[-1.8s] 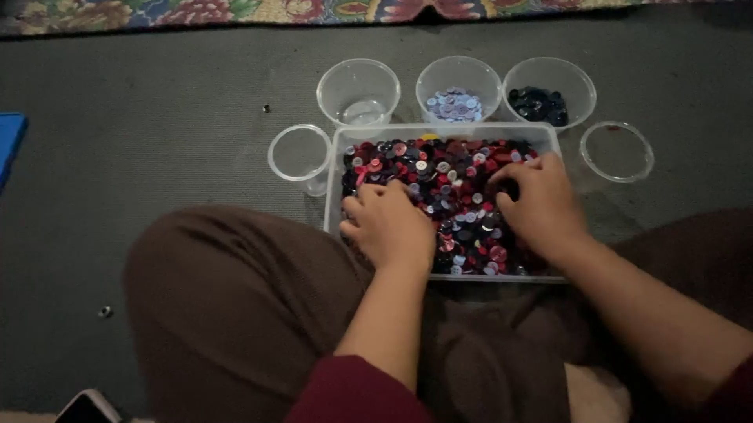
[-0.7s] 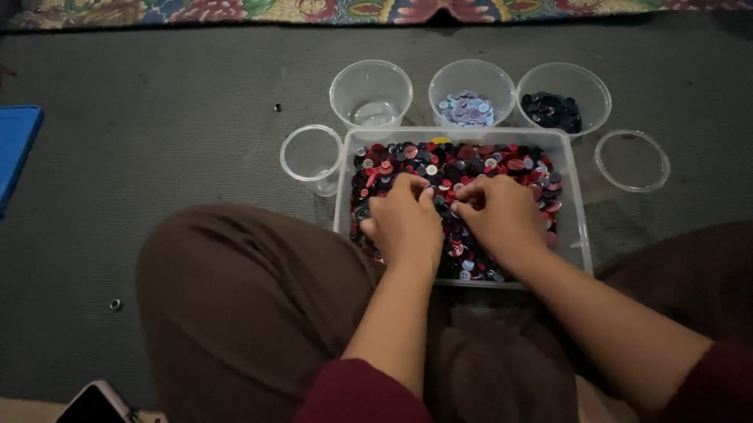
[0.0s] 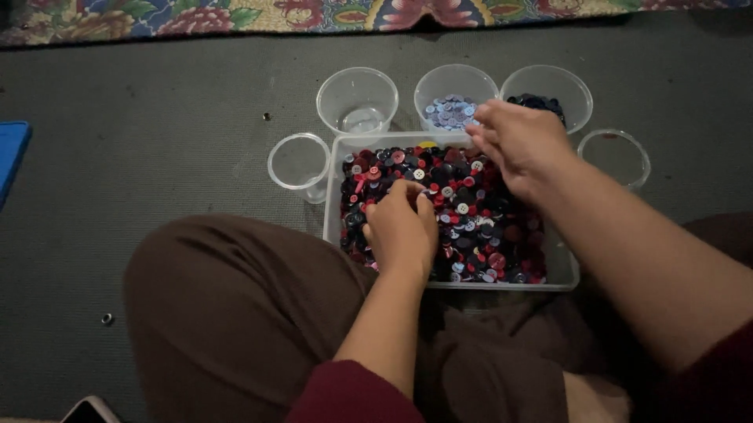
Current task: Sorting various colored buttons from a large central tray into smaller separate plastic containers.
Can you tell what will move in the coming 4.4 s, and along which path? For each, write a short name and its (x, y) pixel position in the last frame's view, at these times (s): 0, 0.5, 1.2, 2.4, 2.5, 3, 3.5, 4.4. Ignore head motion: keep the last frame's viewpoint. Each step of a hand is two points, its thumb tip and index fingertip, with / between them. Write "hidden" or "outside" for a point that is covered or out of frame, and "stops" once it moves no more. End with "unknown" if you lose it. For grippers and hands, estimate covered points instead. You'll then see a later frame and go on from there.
left hand: (423, 199)/(424, 200) (450, 121)/(450, 125) (434, 221)/(435, 217) (447, 209)/(449, 208) (437, 209)/(439, 211) (414, 220)/(423, 222) (434, 215)/(430, 206) (410, 199)/(416, 188)
right hand: (483, 110)/(493, 105) (480, 175)/(476, 160) (466, 227)/(470, 217) (494, 218)/(493, 207) (497, 225)/(495, 209) (467, 233)/(464, 218) (470, 252)/(463, 236) (433, 269)/(421, 254)

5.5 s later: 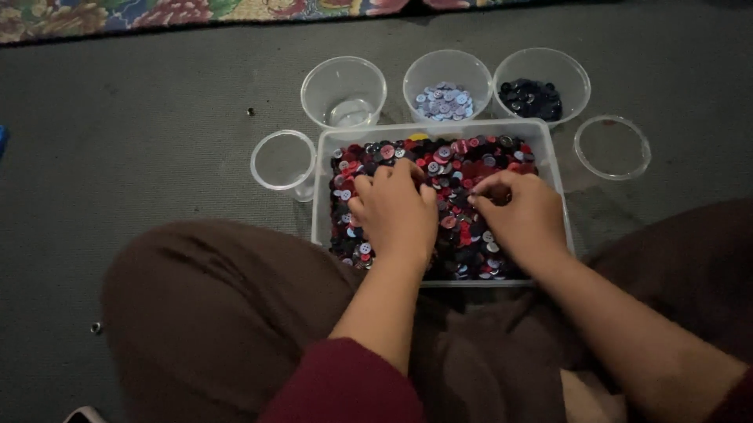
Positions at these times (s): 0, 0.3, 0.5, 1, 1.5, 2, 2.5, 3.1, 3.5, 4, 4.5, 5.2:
small lavender button: hidden (465, 210) (465, 209) (476, 202) (456, 205) (473, 130) hidden hidden hidden hidden hidden hidden
left hand: (422, 191)/(419, 185) (444, 164)/(437, 150) (442, 164)/(433, 166) (469, 201)/(466, 199) (432, 204)/(435, 203) (422, 214)/(426, 216) (431, 225)/(435, 227) (424, 190)/(423, 186) (436, 234)/(436, 225) (434, 234)/(435, 226) (432, 231)/(434, 225) (462, 232)/(461, 215)
right hand: (475, 206)/(475, 198) (475, 217)/(475, 207) (477, 223)/(475, 213) (475, 220)/(473, 216) (465, 209)/(463, 209) (472, 135)/(470, 139) (488, 210)/(481, 203) (501, 207)/(498, 197) (470, 203)/(464, 186) (482, 206)/(486, 202) (472, 202)/(477, 200) (482, 128)/(489, 110)

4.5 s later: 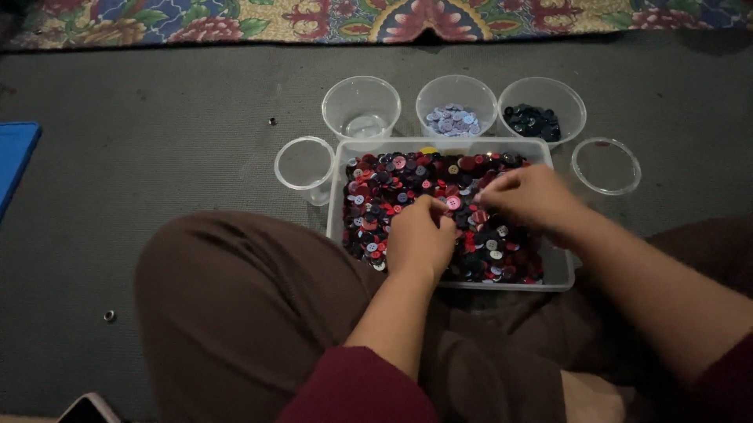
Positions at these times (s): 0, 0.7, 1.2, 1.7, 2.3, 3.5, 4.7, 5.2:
left hand: (444, 222)/(445, 218) (471, 228)/(470, 213) (469, 228)/(464, 223) (456, 216)/(450, 224) (448, 215)/(448, 224) (450, 217)/(446, 226) (443, 168)/(436, 171) (440, 215)/(436, 209)
right hand: (481, 200)/(485, 200) (494, 131)/(500, 116) (516, 251)/(511, 240) (532, 200)/(523, 179) (514, 226)/(518, 224) (490, 229)/(488, 221) (499, 229)/(493, 216) (474, 229)/(474, 219)

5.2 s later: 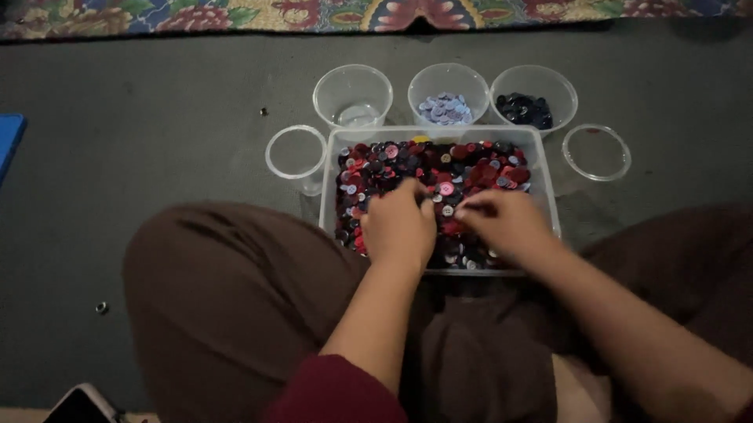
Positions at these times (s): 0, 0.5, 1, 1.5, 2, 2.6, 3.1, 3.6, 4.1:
small lavender button: hidden hidden hidden hidden (459, 204) (464, 214) (482, 200) hidden hidden
left hand: (428, 206)/(424, 200) (427, 229)/(372, 205) (450, 217)/(406, 213) (392, 186)/(382, 175) (436, 214)/(433, 202) (430, 217)/(433, 211) (429, 213)/(431, 211) (432, 215)/(428, 217) (440, 191)/(430, 206)
right hand: (462, 219)/(462, 209) (471, 260)/(504, 250) (450, 216)/(466, 225) (514, 169)/(494, 153) (467, 222)/(464, 198) (470, 219)/(472, 215) (483, 200)/(484, 198) (475, 95)/(483, 91) (471, 216)/(466, 200)

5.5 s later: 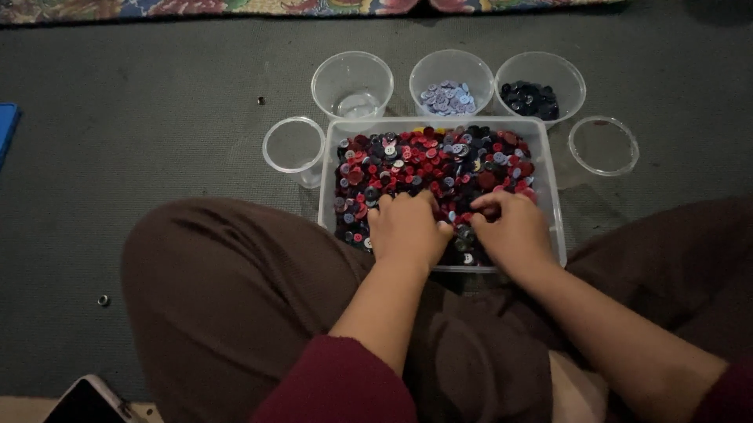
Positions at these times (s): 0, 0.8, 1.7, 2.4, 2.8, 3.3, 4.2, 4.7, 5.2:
left hand: (438, 225)/(431, 213) (419, 223)/(425, 216) (439, 110)/(418, 96) (408, 209)/(410, 206) (409, 200)/(413, 199) (416, 190)/(418, 188) (440, 130)/(427, 126) (421, 210)/(413, 205) (426, 205)/(425, 201)
right hand: (476, 221)/(474, 211) (477, 208)/(480, 211) (488, 194)/(494, 182) (477, 227)/(470, 215) (443, 238)/(440, 229) (472, 196)/(474, 200) (484, 195)/(482, 183) (450, 236)/(445, 220) (499, 178)/(504, 171)

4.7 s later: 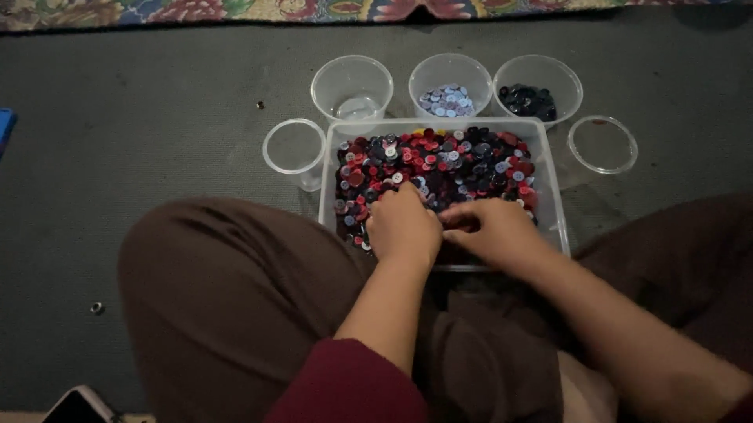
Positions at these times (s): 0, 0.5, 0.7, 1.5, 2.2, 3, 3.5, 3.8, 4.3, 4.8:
small lavender button: hidden (498, 177) (490, 185) (489, 135) hidden hidden hidden hidden hidden hidden
left hand: (423, 213)/(415, 208) (428, 208)/(427, 204) (434, 204)/(430, 199) (429, 186)/(427, 191) (438, 125)/(433, 120) (465, 196)/(462, 186) (455, 199)/(452, 195) (439, 192)/(434, 190) (446, 120)/(439, 119) (405, 168)/(398, 160)
right hand: (452, 239)/(447, 223) (501, 181)/(505, 174) (497, 189)/(501, 186) (492, 139)/(495, 157) (477, 202)/(476, 192) (479, 203)/(476, 185) (478, 200)/(482, 197) (480, 123)/(475, 127) (477, 204)/(476, 198) (446, 191)/(441, 161)

